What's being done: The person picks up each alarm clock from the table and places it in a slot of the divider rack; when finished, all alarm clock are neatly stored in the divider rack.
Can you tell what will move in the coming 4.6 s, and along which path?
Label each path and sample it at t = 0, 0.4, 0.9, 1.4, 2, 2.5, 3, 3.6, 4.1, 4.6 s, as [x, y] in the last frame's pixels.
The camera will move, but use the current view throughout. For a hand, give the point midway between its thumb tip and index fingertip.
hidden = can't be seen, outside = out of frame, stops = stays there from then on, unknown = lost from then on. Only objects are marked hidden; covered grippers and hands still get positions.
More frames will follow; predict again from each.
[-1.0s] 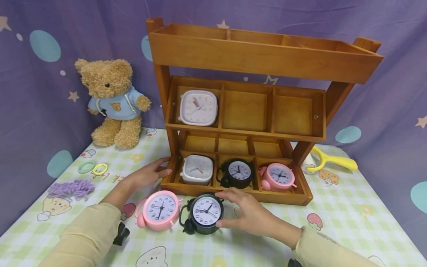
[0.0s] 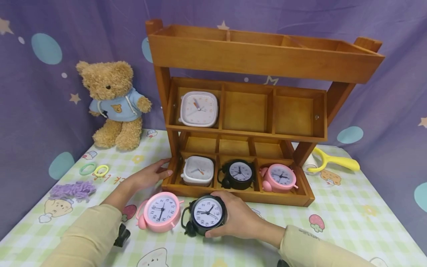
large black twin-bell alarm clock: [207, 214] [212, 212] [227, 201] [243, 174] [255, 133] [257, 111] [249, 109] [250, 111] stops
right hand: [203, 213] [208, 211] [224, 200] [240, 174] [252, 134] [254, 112] [244, 107] [246, 111] stops

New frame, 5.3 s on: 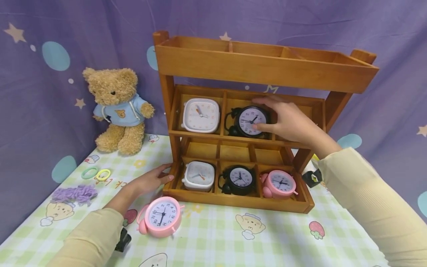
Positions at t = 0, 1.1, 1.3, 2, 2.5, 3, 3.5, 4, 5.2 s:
large pink twin-bell alarm clock: [162, 216] [162, 216] [162, 216] [162, 216] [162, 216] [162, 215] [161, 214] [161, 215] [177, 223]
right hand: [248, 114] [224, 170] [215, 179] [189, 204] [177, 212] [164, 212] [155, 215] [155, 215] [173, 222]

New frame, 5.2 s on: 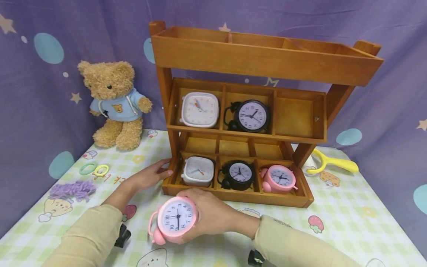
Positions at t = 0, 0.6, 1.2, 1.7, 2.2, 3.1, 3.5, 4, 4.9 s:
large pink twin-bell alarm clock: [176, 219] [206, 210] [260, 180] [294, 149] [311, 122] [300, 114] [300, 117] [299, 118] [300, 121]
right hand: [172, 218] [203, 210] [255, 181] [289, 152] [308, 125] [294, 116] [293, 122] stops

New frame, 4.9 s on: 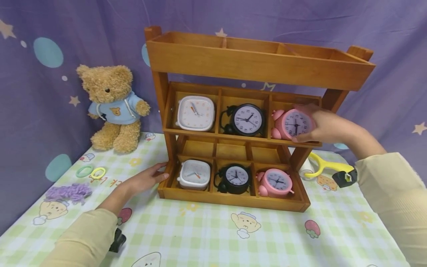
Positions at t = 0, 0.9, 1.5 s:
left hand: [163, 169] [164, 169] [162, 158]
right hand: [288, 124] [298, 120] [316, 126]

